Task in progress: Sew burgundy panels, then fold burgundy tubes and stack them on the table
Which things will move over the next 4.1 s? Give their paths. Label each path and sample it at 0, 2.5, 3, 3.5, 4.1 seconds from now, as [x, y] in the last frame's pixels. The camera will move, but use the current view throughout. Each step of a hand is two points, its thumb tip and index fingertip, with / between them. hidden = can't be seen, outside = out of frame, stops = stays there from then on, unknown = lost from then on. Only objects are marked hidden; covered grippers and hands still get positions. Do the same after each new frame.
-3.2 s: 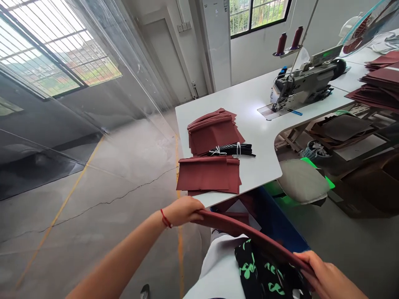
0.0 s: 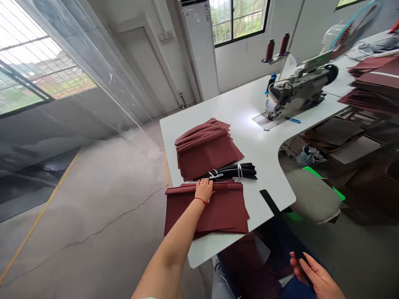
burgundy fabric panel: [206, 209] outside outside outside outside
left hand: [214, 190]/[214, 183] outside outside unknown
right hand: [300, 256]/[290, 253] outside outside outside outside

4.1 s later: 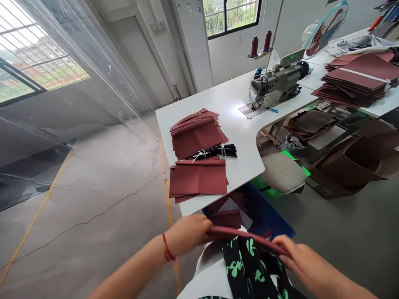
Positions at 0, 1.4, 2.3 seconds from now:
burgundy fabric panel: [243, 236] [234, 246] [196, 139]
left hand: [210, 238]/[207, 237] [217, 261]/[213, 256] [192, 139]/[193, 130]
right hand: [281, 257]/[277, 260] [266, 264]/[265, 270] [232, 156]/[235, 154]

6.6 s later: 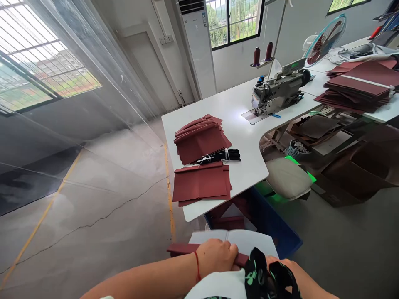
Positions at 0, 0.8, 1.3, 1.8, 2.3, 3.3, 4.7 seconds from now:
burgundy fabric panel: [231, 253] [244, 238] [244, 243] [248, 256] [198, 170] [200, 146] [200, 146]
burgundy fabric panel: [200, 183] [200, 183] [200, 183] [200, 183] [200, 183] [201, 183] [199, 221]
black plastic strip: hidden hidden hidden hidden hidden [255, 166] [274, 234]
left hand: [235, 267]/[229, 256] [202, 231]/[195, 231] [204, 247]/[200, 246] [225, 266]/[222, 259] [183, 161]/[186, 158] [210, 167]/[212, 168] [232, 238]/[227, 226]

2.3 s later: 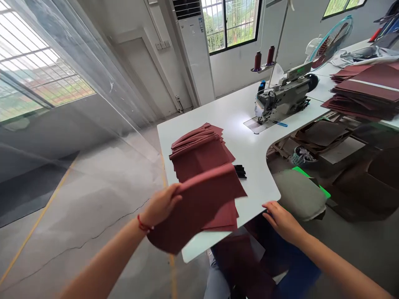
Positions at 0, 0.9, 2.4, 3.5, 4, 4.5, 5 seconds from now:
burgundy fabric panel: [199, 203] [201, 161] stops
burgundy fabric panel: [221, 218] [202, 208] [203, 283] outside outside outside outside
black plastic strip: hidden [264, 184] outside hidden hidden hidden hidden
left hand: [180, 193]/[184, 187] [213, 187]/[215, 187] outside/[244, 298] outside outside/[264, 290] outside outside
right hand: [264, 211]/[260, 206] [286, 197]/[285, 197] outside outside outside/[273, 281] outside outside

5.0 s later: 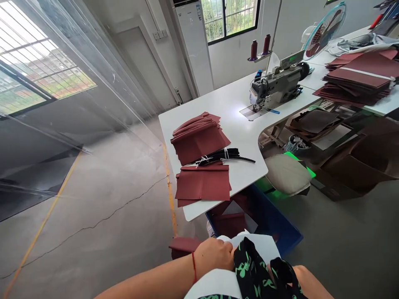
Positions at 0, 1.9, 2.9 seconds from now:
burgundy fabric panel: [221, 248] [210, 213] [199, 154]
black plastic strip: [239, 159] [239, 159] [251, 164]
left hand: [232, 257]/[229, 258] [190, 198]/[193, 194] [218, 170]/[220, 169]
right hand: [276, 276]/[280, 291] [257, 202]/[252, 195] [269, 178]/[269, 176]

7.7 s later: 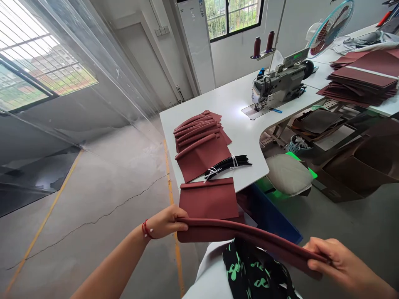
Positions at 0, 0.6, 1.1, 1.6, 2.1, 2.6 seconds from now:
burgundy fabric panel: [246, 233] [247, 243] [241, 248] [243, 245] [194, 200] [191, 150]
left hand: [189, 227]/[182, 231] [186, 240]/[180, 239] [219, 268]/[224, 259] unknown
right hand: [307, 260]/[315, 271] [310, 242]/[313, 251] [272, 276]/[269, 276] [266, 260]/[260, 258] [256, 184]/[254, 182] [253, 162]/[254, 163]

